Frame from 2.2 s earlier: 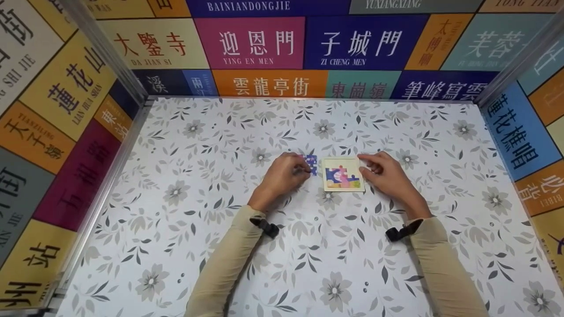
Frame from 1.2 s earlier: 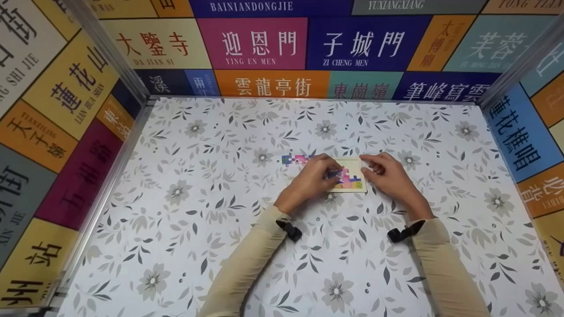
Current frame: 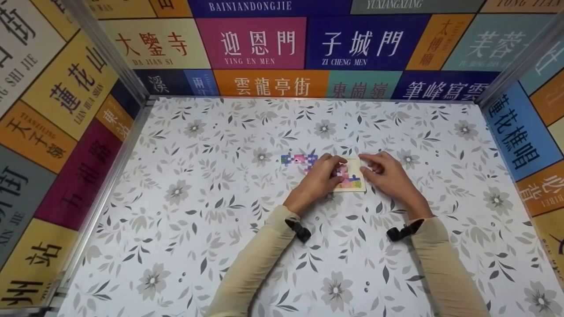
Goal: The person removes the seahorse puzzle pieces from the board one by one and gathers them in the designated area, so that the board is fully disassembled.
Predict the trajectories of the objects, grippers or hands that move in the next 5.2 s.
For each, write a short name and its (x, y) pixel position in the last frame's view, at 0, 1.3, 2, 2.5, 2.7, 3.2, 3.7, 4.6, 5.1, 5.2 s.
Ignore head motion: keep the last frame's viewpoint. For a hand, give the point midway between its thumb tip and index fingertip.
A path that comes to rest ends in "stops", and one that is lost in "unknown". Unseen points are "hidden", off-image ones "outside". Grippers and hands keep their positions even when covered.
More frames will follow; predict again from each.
pink seahorse body puzzle piece: (344, 173) (343, 171) (341, 169) (325, 167) (317, 167) (306, 170) (301, 171) stops
left hand: (350, 166) (348, 166) (344, 162) (329, 160) (322, 160) (310, 163) (303, 166) stops

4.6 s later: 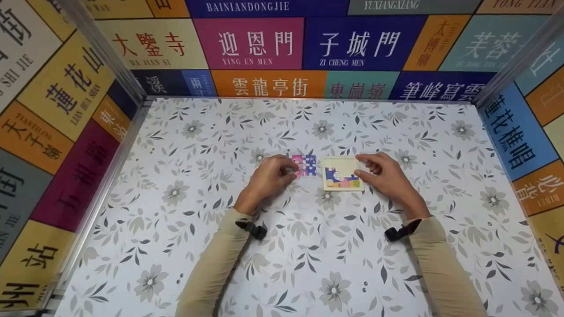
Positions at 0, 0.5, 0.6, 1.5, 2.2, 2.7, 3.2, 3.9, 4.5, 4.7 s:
left hand: (302, 169) (301, 169) (301, 169) (331, 170) (340, 172) stops

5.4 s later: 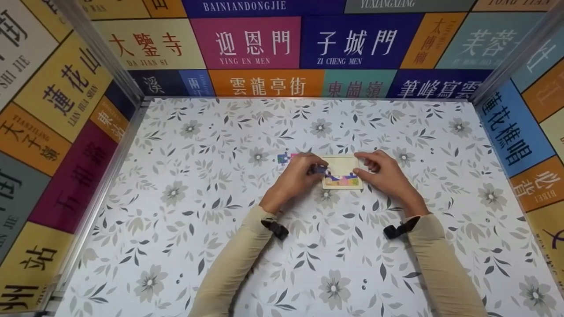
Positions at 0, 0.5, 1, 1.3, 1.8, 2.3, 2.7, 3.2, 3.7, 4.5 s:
blue and white puzzle piece: (318, 169) (297, 166) (278, 168) (281, 169) stops
left hand: (331, 166) (309, 163) (288, 164) (286, 166) (289, 167) (290, 167) (314, 170) (342, 174) (357, 175) (357, 175)

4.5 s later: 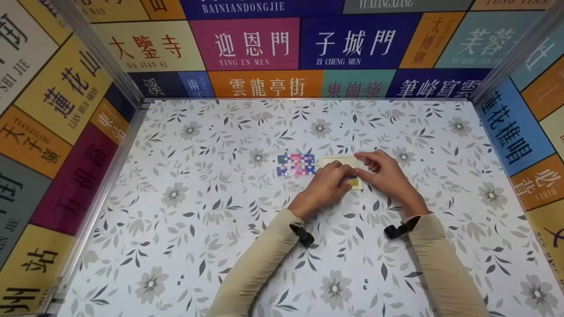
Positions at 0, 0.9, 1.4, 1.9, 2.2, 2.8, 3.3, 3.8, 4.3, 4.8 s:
green and blue corner puzzle piece: (352, 181) (352, 180) (352, 180) (352, 180) (354, 181) (340, 176) (316, 177) (309, 181) (310, 182) hidden
left hand: (357, 175) (357, 172) (357, 174) (360, 176) (362, 178) (347, 171) (323, 171) (316, 177) (317, 180) (330, 176)

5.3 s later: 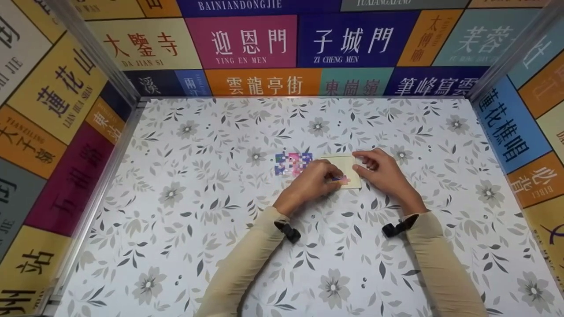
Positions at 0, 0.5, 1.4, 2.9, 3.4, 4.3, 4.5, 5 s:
pink seahorse tail puzzle piece: (343, 180) (343, 181) (342, 179) (340, 179) (324, 177) (296, 181) (297, 181) hidden
left hand: (347, 176) (347, 175) (347, 175) (345, 174) (329, 172) (300, 177) (301, 180) (306, 179)

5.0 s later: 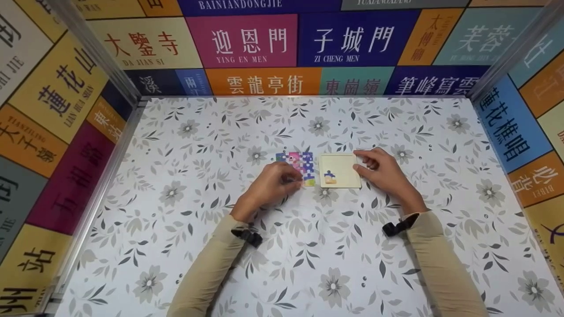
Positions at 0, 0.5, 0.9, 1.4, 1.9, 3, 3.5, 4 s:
orange and blue corner puzzle piece: (330, 178) (330, 178) (329, 177) (329, 177) (330, 177) (327, 177) (316, 174) (290, 177)
left hand: (307, 178) (329, 173) (338, 174) (338, 176) (339, 175) (337, 177) (328, 171) (301, 172)

